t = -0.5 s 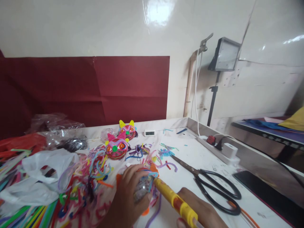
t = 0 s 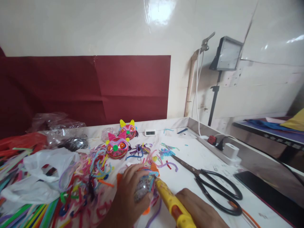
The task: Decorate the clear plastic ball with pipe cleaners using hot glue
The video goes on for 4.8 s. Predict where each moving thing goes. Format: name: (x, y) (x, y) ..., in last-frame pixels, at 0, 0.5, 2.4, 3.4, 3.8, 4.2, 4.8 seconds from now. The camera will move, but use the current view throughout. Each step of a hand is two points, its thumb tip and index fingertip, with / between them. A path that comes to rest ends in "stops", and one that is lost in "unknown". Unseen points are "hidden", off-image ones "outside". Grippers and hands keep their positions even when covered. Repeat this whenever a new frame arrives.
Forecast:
yellow hot glue gun: hidden (180, 199) (187, 218) stops
left hand: (143, 191)/(150, 175) (145, 191)/(150, 174) (144, 191)/(149, 175) (145, 192)/(149, 176) (143, 191)/(149, 175) (144, 191)/(149, 176) (140, 181)/(150, 175)

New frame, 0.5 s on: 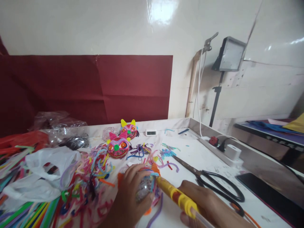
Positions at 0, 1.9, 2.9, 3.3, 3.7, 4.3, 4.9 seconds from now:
yellow hot glue gun: (182, 200) (189, 219) stops
left hand: (146, 191)/(151, 175) (145, 191)/(150, 175) (146, 192)/(151, 176) (144, 191)/(150, 175) (145, 191)/(150, 176) (141, 181)/(151, 175) (139, 175)/(144, 174)
right hand: (179, 210)/(182, 212) (190, 204)/(180, 198) (159, 175)/(156, 181) (157, 174)/(158, 184) (160, 176)/(154, 179) (160, 177)/(155, 180) (159, 175)/(152, 181)

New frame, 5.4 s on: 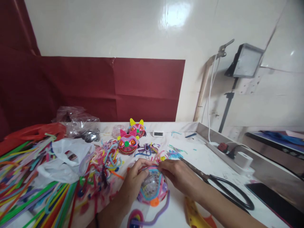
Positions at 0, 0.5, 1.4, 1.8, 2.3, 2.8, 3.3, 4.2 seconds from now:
left hand: (148, 171)/(152, 166) (149, 172)/(152, 169) (149, 170)/(149, 164) (146, 173)/(147, 164) (146, 175)/(144, 175) (146, 174)/(149, 175) (146, 172)/(148, 171) (149, 171)/(148, 167)
right hand: (163, 170)/(159, 177) (163, 171)/(159, 174) (164, 171)/(157, 172) (164, 172)/(157, 173) (166, 173)/(162, 172) (167, 172)/(162, 172) (168, 170)/(162, 170) (169, 169)/(163, 168)

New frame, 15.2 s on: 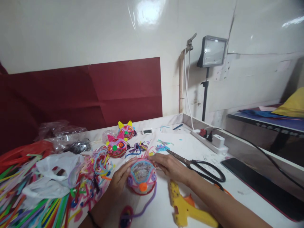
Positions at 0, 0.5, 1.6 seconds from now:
right hand: (156, 163)/(146, 161) (149, 168)/(145, 166) (146, 184)/(137, 170)

